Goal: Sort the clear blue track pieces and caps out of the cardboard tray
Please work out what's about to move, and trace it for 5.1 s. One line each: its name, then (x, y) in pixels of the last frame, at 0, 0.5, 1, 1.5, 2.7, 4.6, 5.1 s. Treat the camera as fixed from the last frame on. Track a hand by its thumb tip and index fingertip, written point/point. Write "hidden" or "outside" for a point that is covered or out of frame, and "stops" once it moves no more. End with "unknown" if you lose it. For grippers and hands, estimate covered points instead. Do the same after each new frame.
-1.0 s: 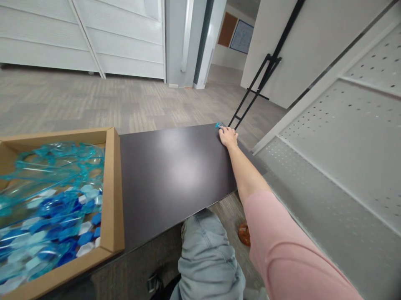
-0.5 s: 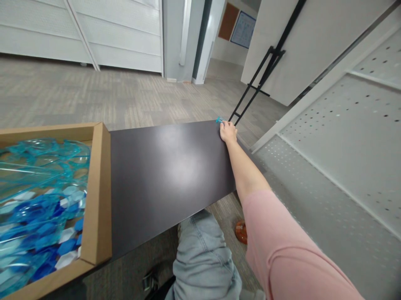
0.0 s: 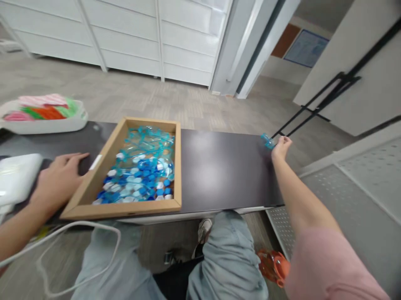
short curved clear blue track piece: hidden hidden hidden (170, 150) (179, 140) (255, 140) (259, 141)
right hand: (280, 134)/(276, 133) (153, 161)/(159, 160) (159, 159)/(162, 155) (170, 163)/(174, 159) (172, 142)/(176, 131) (252, 145)/(255, 144) (250, 145)/(256, 145)

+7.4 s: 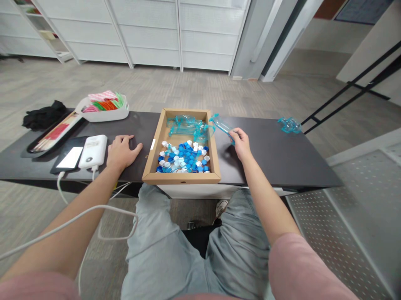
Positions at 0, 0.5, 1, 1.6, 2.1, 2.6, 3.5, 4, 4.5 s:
long curved clear blue track piece: (223, 129) (229, 123) (236, 117) (234, 117) (233, 118) (234, 118) (322, 157) (323, 166) (324, 167)
right hand: (228, 131)/(230, 137) (233, 128)/(232, 133) (228, 131)/(232, 127) (227, 130)/(230, 128) (227, 130)/(230, 129) (228, 129)/(230, 128) (317, 166)/(319, 168) (326, 171)/(327, 178) (347, 162)/(349, 167)

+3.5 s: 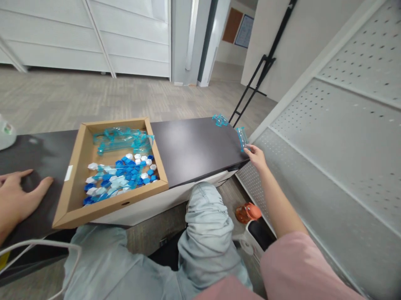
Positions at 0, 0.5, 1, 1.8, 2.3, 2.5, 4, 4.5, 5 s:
short curved clear blue track piece: hidden hidden hidden (135, 144) (161, 142) (172, 140) (204, 126) (208, 121) (210, 121)
right hand: (241, 147)/(243, 147) (247, 148)/(249, 153) (254, 139)/(256, 142) (146, 132)/(150, 131) (171, 135)/(174, 134) (181, 134)/(185, 134) (203, 132)/(203, 129) (211, 124)/(209, 124) (213, 123)/(212, 121)

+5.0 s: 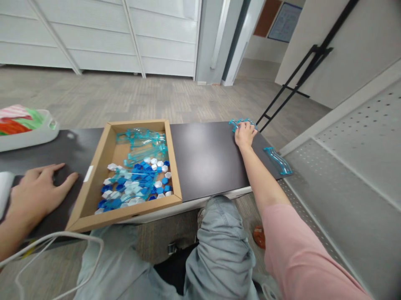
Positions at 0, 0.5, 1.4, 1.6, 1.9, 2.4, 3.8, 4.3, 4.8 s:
straight clear blue track piece: hidden (149, 152) (144, 156) (144, 158) (143, 164) (147, 161) (233, 127) (248, 161) (248, 164)
right hand: (238, 129)/(236, 126) (175, 145)/(174, 139) (155, 159)/(152, 155) (156, 162)/(153, 157) (155, 161)/(152, 158) (154, 153)/(153, 156) (239, 131)/(238, 129) (247, 167)/(246, 167) (246, 173)/(248, 170)

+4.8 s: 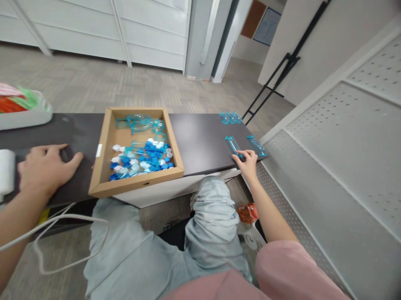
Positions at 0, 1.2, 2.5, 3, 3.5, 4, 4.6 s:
straight clear blue track piece: hidden (151, 135) (207, 142) (224, 147) (227, 146) stops
straight clear blue track piece: hidden hidden (162, 139) (162, 139) (162, 139) (162, 139) (177, 138)
right hand: (234, 155)/(235, 153) (164, 144)/(162, 139) (212, 149)/(211, 149) (222, 156)/(225, 153) (226, 155)/(229, 151) (171, 144)/(169, 125) (188, 142)/(184, 125)

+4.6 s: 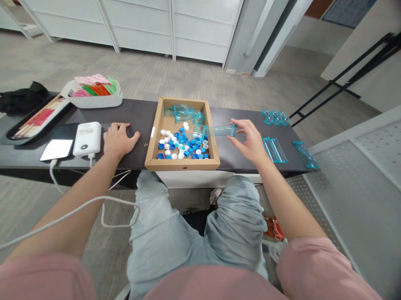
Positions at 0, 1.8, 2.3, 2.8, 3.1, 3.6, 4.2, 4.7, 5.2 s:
straight clear blue track piece: (219, 131) (251, 150) (261, 148) stops
right hand: (228, 137)/(227, 119) (249, 155)/(251, 150) (262, 155)/(259, 151) (262, 155)/(257, 151) (264, 150)/(261, 146) (196, 117)/(195, 108) (195, 104)/(193, 108) (198, 114)/(190, 108) (192, 127)/(190, 118)

